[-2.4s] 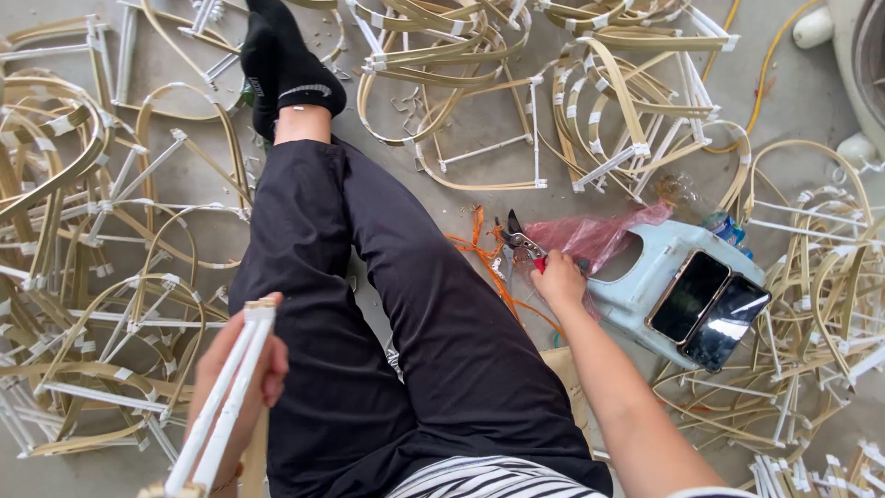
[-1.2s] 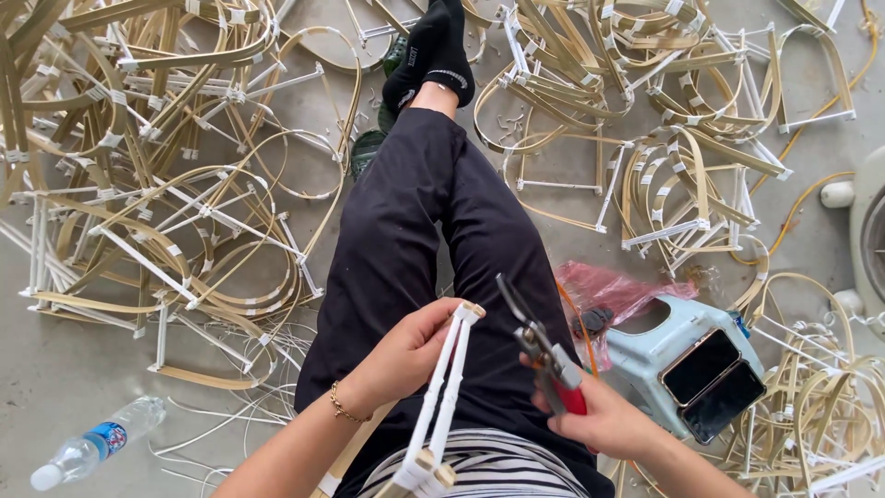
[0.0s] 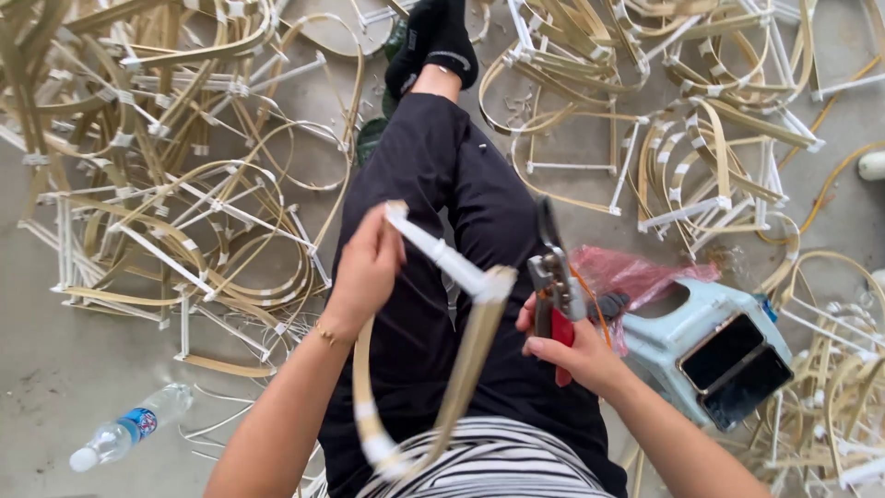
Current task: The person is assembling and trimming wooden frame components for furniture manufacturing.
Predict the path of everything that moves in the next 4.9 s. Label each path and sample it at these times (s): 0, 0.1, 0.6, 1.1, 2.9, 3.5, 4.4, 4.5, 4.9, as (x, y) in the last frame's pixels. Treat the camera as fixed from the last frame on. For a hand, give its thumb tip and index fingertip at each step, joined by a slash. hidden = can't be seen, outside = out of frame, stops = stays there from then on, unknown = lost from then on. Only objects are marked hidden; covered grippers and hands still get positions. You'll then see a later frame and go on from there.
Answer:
red-handled pruning shears: (556, 284) (566, 271) (600, 269) (677, 249) (628, 237) (478, 294) (458, 350) stops
U-shaped wooden frame with white crossbar: (422, 339) (452, 292) (451, 256) (512, 279) (497, 276) (334, 134) (448, 224) (457, 222) (447, 214)
small dark cutting tool: (611, 304) (611, 304) (611, 304) (611, 304) (611, 304) (611, 304) (587, 286) (606, 261) (635, 197)
left hand: (399, 229)/(408, 212) (377, 199)/(375, 169) (375, 262)/(380, 241) (363, 279)/(364, 253) (245, 342)/(272, 352) (389, 280)/(407, 262) (451, 287)/(470, 275) (452, 287)/(470, 274) (428, 291)/(446, 268)
right hand: (532, 342)/(527, 303) (532, 342)/(512, 300) (516, 327)/(523, 308) (565, 304)/(584, 266) (576, 299)/(573, 273) (513, 337)/(520, 280) (586, 298)/(595, 281) (607, 271)/(615, 256) (617, 216)/(628, 195)

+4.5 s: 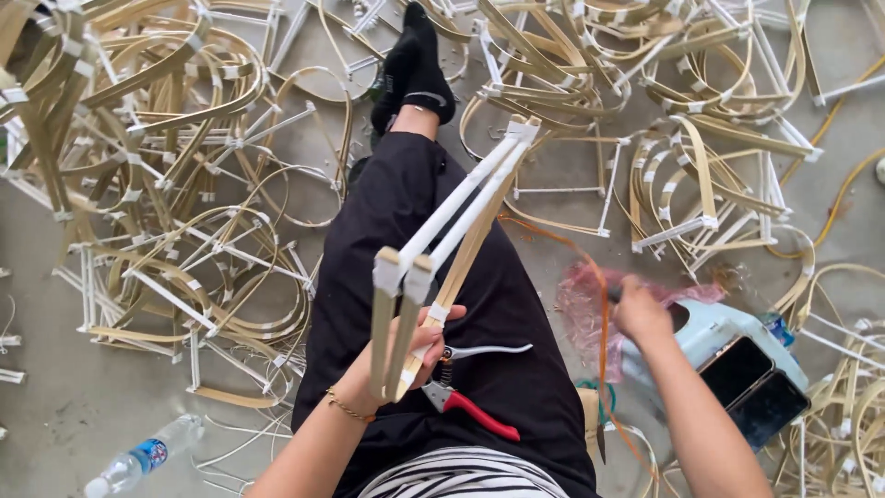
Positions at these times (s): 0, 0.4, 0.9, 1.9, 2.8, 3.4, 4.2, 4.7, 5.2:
U-shaped wooden frame with white crossbar: (442, 263) (431, 256) (501, 283) (461, 277) (435, 334) (410, 318) (435, 302) (42, 150) hidden
small dark cutting tool: (615, 293) (619, 233) (485, 196) (439, 265) (441, 270) (468, 291) (599, 311) (640, 317) (588, 347)
left hand: (438, 327)/(459, 313) (416, 332)/(433, 308) (425, 361)/(441, 321) (416, 331)/(430, 310) (428, 334)/(442, 313) (413, 337)/(429, 317) (345, 294)/(343, 258) (142, 224)/(149, 221) (398, 255)/(374, 229)
right hand: (617, 303)/(625, 287) (605, 249)/(615, 228) (474, 193)/(501, 165) (436, 262)/(441, 250) (445, 267)/(452, 259) (459, 284)/(464, 240) (494, 345)/(510, 345) (636, 314)/(644, 308) (564, 244)/(581, 226)

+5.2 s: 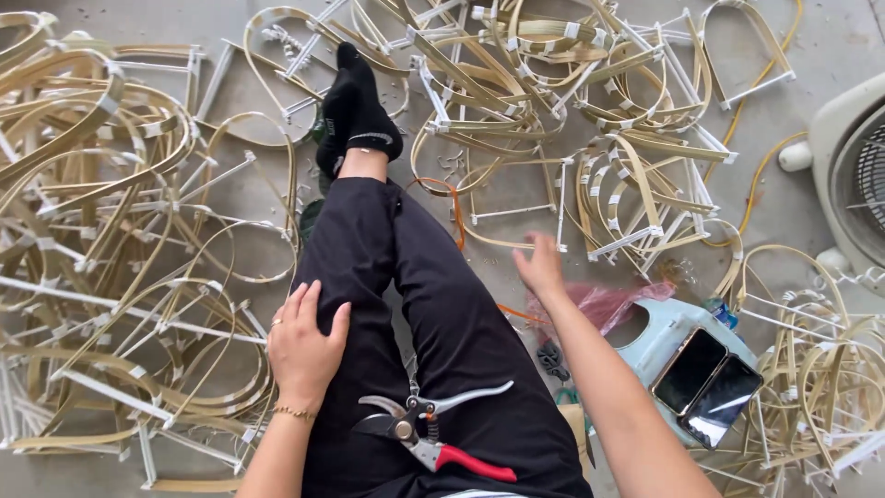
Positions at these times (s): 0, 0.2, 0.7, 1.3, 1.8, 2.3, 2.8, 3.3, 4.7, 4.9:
U-shaped wooden frame with white crossbar: (512, 202) (510, 201) (573, 252) (353, 454) outside outside (374, 496) (425, 469) hidden hidden
U-shaped wooden frame with white crossbar: (622, 196) (622, 196) (622, 196) hidden hidden hidden hidden hidden (622, 208) (503, 238)
left hand: (344, 307)/(314, 283) (340, 303)/(314, 283) (350, 292)/(324, 265) (331, 318)/(333, 292) (336, 349)/(353, 321) (334, 334)/(353, 326) (308, 464)/(296, 422) outside/(347, 474) (351, 343)/(317, 308) (348, 338)/(315, 305)
right hand: (511, 258)/(524, 239) (543, 227)/(584, 221) (603, 297)/(595, 277) outside/(493, 435) outside/(472, 472) outside (470, 384)/(456, 364) (475, 366)/(461, 359) (618, 233)/(650, 222) (523, 275)/(530, 268)

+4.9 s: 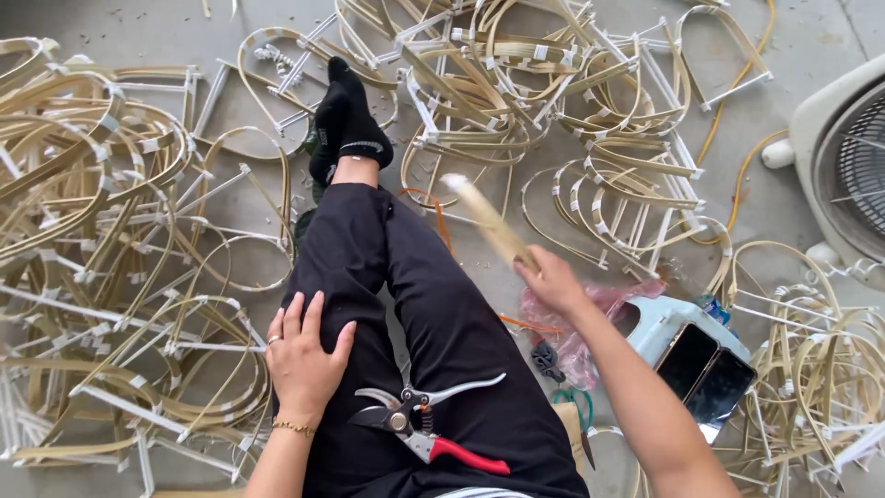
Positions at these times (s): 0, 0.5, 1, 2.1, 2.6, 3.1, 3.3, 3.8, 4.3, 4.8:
U-shaped wooden frame with white crossbar: (495, 228) (411, 293) (383, 268) (377, 313) (363, 345) (343, 373) (319, 462) (349, 497) outside (337, 468)
left hand: (350, 328)/(317, 296) (316, 322)/(320, 302) (305, 333)/(305, 314) (297, 332)/(276, 306) (294, 325)/(293, 302) (229, 316)/(236, 294) (305, 387)/(305, 358) outside/(419, 476) outside (364, 417)/(388, 380)
right hand: (516, 266)/(523, 259) (493, 353)/(488, 345) (429, 307)/(437, 269) (457, 318)/(451, 285) (431, 411)/(428, 360) (433, 451)/(410, 406) (485, 348)/(451, 360) (455, 427)/(484, 459) (460, 495)/outside (473, 378)/(470, 381)

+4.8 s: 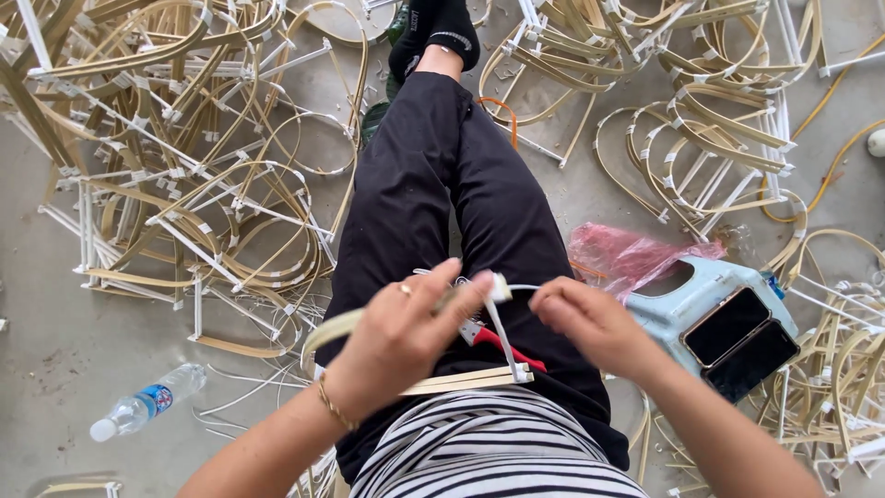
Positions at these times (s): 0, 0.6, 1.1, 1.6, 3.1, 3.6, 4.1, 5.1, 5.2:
red-handled pruning shears: (481, 329) (494, 288) (523, 327) (519, 331) (539, 324) (523, 348) (529, 343) (531, 311) (554, 288)
U-shaped wooden frame with white crossbar: (422, 346) (300, 369) (392, 391) (420, 398) (415, 399) (410, 399) (402, 391) (414, 392) (398, 371)
left hand: (450, 308)/(489, 275) (312, 222)/(327, 188) (440, 290)/(462, 280) (455, 308)/(465, 313) (443, 302)/(460, 292) (454, 307)/(473, 311) (449, 307)/(469, 294) (467, 310)/(483, 308) (447, 275)/(462, 268)
right hand: (545, 306)/(535, 311) (525, 313)/(527, 274) (543, 390)/(510, 297) (536, 384)/(514, 296) (550, 382)/(535, 307) (536, 396)/(514, 353) (552, 408)/(526, 314) (539, 352)/(534, 325) (552, 345)/(540, 291)

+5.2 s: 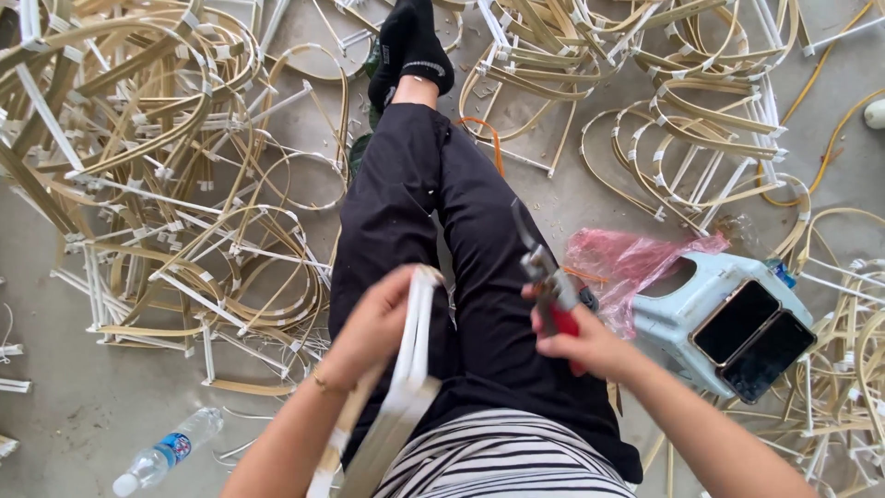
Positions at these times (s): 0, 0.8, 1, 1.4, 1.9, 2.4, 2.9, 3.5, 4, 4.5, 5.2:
red-handled pruning shears: (549, 288) (577, 249) stops
small dark cutting tool: (588, 300) (588, 300) (569, 280) (570, 242) (456, 181) (423, 289) (441, 270) (453, 236) (578, 233) (546, 296) (546, 296)
U-shaped wooden frame with white crossbar: (384, 387) (376, 278) (372, 251) (436, 241) (460, 250) (459, 238) (483, 245) (482, 251) (9, 79) hidden hidden
U-shaped wooden frame with white crossbar: (702, 166) (702, 166) (702, 166) (702, 166) (702, 166) (702, 166) (702, 166) (702, 166) (702, 166) (702, 166) (566, 181)
left hand: (426, 289)/(441, 280) (314, 323)/(300, 295) (355, 303)/(356, 271) (415, 301)/(431, 263) (423, 324)/(444, 285) (393, 296)/(394, 267) (406, 299)/(423, 277) (429, 320)/(445, 284) (95, 204)/(103, 191) (384, 247)/(353, 212) (379, 238)/(353, 212)
right hand: (542, 348)/(528, 293) (572, 264)/(585, 265) (563, 290)/(581, 282) (582, 244)/(587, 229) (457, 174)/(487, 165) (426, 287)/(429, 246) (452, 260)/(452, 257) (444, 235)/(479, 182) (570, 237)/(582, 223) (569, 240)/(590, 220) (576, 217)/(576, 196)

